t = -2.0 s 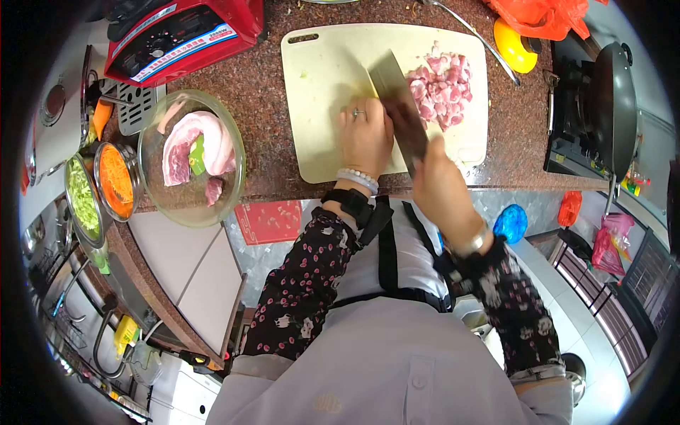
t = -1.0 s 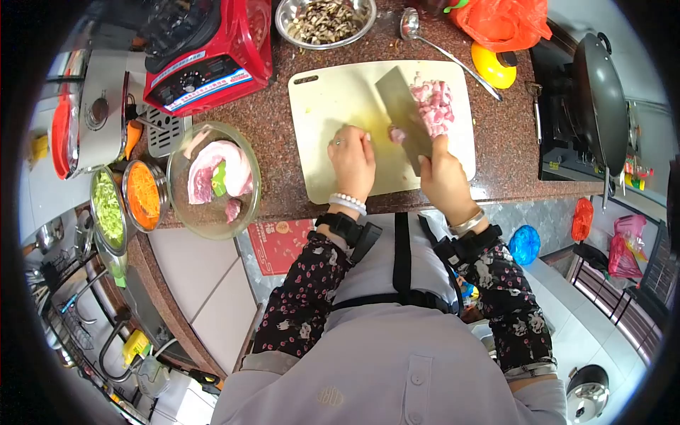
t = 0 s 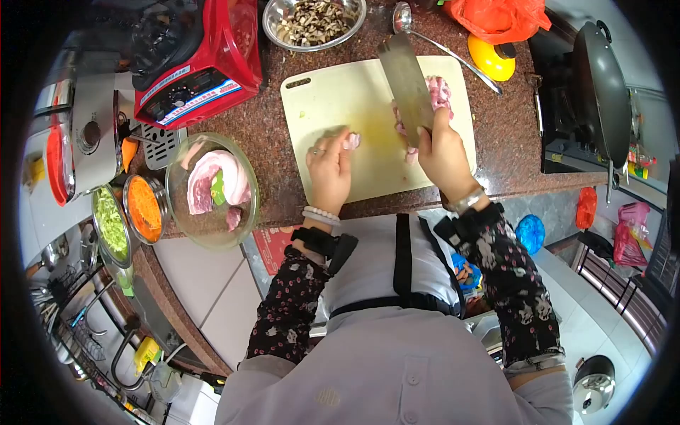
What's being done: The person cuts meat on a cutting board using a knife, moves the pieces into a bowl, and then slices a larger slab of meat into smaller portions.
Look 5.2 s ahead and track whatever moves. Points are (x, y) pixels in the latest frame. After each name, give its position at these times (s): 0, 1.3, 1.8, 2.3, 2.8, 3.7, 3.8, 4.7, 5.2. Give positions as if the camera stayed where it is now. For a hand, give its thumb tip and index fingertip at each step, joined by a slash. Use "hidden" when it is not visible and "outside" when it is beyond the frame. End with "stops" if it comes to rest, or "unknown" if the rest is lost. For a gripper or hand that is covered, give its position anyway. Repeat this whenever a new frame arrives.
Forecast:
steel cleaver: (406, 85) (338, 97) (367, 128) (404, 115) (419, 120) (422, 120) (422, 121) (395, 111) (376, 99)
dark lean pork chunk: (234, 218) (234, 218) (234, 218) (213, 202) (371, 136) (385, 135) (386, 135) (384, 132) (385, 130)
left hand: (346, 147)/(345, 135) (353, 147)/(349, 143) (256, 182)/(257, 173) (229, 203)/(220, 192) (380, 152)/(369, 124) (382, 133)/(386, 120) (380, 131)/(390, 119) (381, 129)/(376, 132) (383, 132)/(379, 132)
right hand: (422, 130)/(434, 122) (369, 141)/(376, 129) (404, 162)/(409, 148) (425, 161)/(432, 147) (437, 163)/(448, 151) (439, 161)/(450, 154) (440, 161)/(450, 154) (422, 171)/(428, 159) (402, 159)/(403, 143)

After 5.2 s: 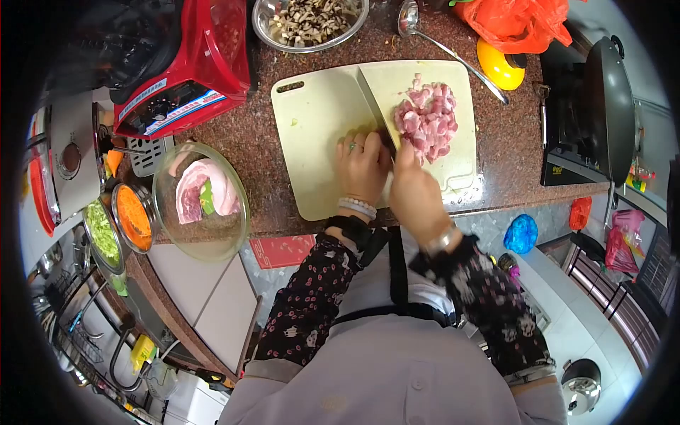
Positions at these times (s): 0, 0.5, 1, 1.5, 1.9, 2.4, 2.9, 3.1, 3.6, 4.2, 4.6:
steel cleaver: (375, 109) (384, 125) (374, 93) (399, 163) (381, 99) (359, 107) (396, 163) (353, 103) (397, 160) (381, 123) (401, 162)
left hand: (381, 144)/(376, 144) (379, 139)/(374, 147) (376, 148)/(370, 155) (376, 143)/(373, 150) (373, 148)/(369, 156) (375, 145)/(371, 150) (369, 147)/(369, 146) (374, 148)/(371, 148) (373, 146)/(370, 152) stops
right hand: (401, 176)/(403, 158) (412, 184)/(420, 177) (396, 145)/(406, 134) (427, 227)/(429, 210) (405, 158)/(416, 147) (394, 171)/(397, 152) (428, 224)/(430, 206) (388, 161)/(393, 146) (423, 212)/(431, 203) (413, 181)/(420, 170) (426, 212)/(433, 205)

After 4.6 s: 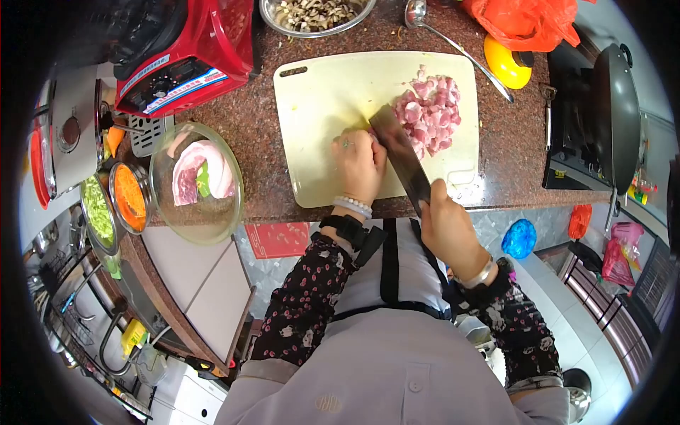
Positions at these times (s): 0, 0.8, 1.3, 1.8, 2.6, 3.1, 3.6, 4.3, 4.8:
steel cleaver: (402, 152) (409, 117) (394, 153) (388, 143) (392, 156) (397, 99) (411, 121) (366, 81) (395, 147)
right hand: (424, 204)/(432, 197) (427, 167)/(438, 160) (425, 214)/(427, 203) (421, 204)/(424, 188) (420, 210)/(423, 195) (418, 150)/(431, 142) (426, 169)/(437, 162) (389, 134)/(401, 113) (417, 204)/(425, 198)

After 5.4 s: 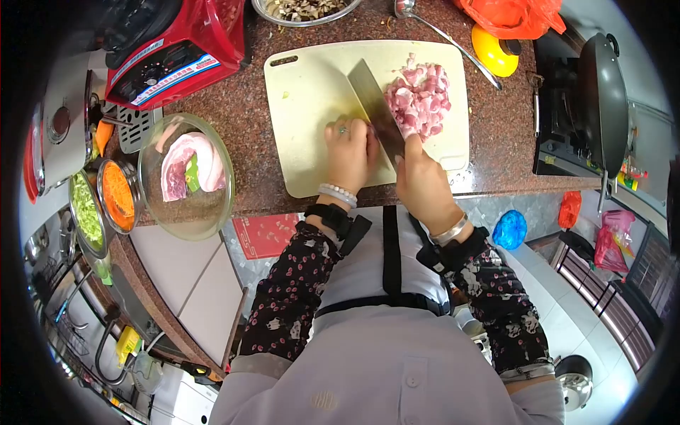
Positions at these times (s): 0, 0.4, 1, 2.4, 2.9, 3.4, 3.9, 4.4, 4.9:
steel cleaver: (376, 108) (382, 119) (373, 86) (480, 97) (354, 115) (399, 114) (425, 123) (424, 128) (403, 148)
long pork belly slab: (191, 147) (191, 147) (191, 147) (191, 147) (186, 156) (126, 204) (248, 138) (332, 90) (332, 90)
clear glass bowl: (186, 176) (186, 176) (186, 176) (186, 176) (186, 176) (186, 176) (186, 176) (186, 174) (138, 304)
left hand: (369, 135)/(366, 131) (371, 136)/(367, 134) (368, 139)/(365, 132) (418, 102)/(422, 109) (215, 158)/(207, 158) (104, 238)/(110, 206) (235, 212)/(234, 104) (207, 214)/(224, 201) (160, 332)/(155, 323)
right hand: (401, 161)/(411, 152) (404, 171)/(414, 164) (389, 137)/(401, 129) (471, 143)/(476, 136) (392, 165)/(399, 157) (417, 160)/(426, 153) (439, 168)/(448, 168) (444, 166)/(447, 159) (413, 189)/(426, 176)

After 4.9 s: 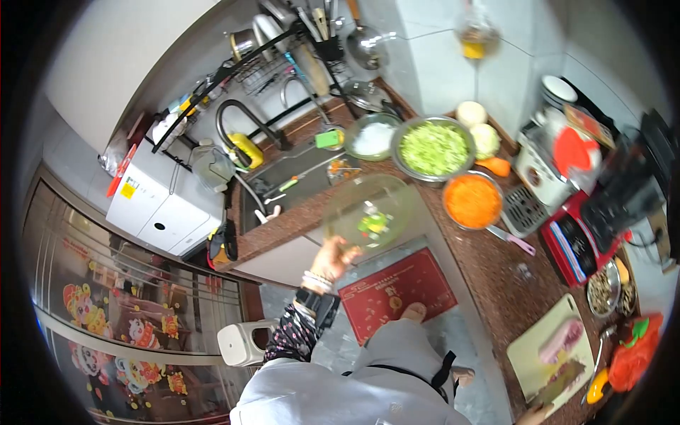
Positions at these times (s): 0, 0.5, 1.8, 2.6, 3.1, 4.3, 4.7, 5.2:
steel cleaver: (558, 384) (553, 379) (575, 394) (588, 333) (566, 315) (572, 401) (563, 405) (566, 400)
pile of diced pork: (570, 378) (570, 378) (565, 375) (574, 332) (518, 288) stops
clear glass bowl: (369, 214) (291, 152) (521, 292) stops
left hand: (344, 241)/(340, 228) (272, 170)/(288, 141) (541, 409)/(567, 383) (583, 349)/(593, 326) (532, 303)/(538, 292) (545, 307)/(540, 301) (564, 318)/(561, 318) (578, 346)/(587, 337)
right hand: (541, 401)/(546, 402) (531, 401)/(542, 402) (562, 410)/(560, 411) (573, 375)/(576, 371) (564, 350)/(567, 348) outside outside (548, 423)/(550, 424)

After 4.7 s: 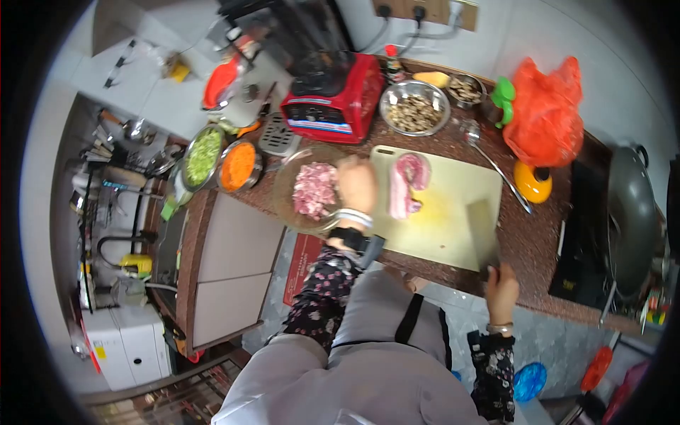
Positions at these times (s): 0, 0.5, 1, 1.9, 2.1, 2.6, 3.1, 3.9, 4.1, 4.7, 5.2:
steel cleaver: (483, 234) (483, 227) (490, 228) (483, 217) (482, 214) (487, 213) (465, 205) (465, 182) (471, 199) (465, 224) (472, 189)
long pork belly slab: (405, 182) (413, 180) (394, 159) (418, 206) (414, 206) (422, 198) (418, 204) stops
left hand: (367, 170)/(365, 173) (422, 175)/(425, 160) (384, 141)/(397, 131) (424, 222)/(440, 197) (455, 221)/(462, 201) (461, 204)/(460, 196) (460, 205)/(456, 202) stops
right hand: (492, 268)/(498, 271) (487, 262)/(494, 262) (491, 264)/(497, 264) (482, 257)/(489, 253) (479, 253)/(485, 251) (486, 250)/(493, 246) (463, 254)/(469, 244) (470, 224)/(475, 220) (474, 244)/(478, 237) (468, 266)/(472, 256) (476, 234)/(481, 224)

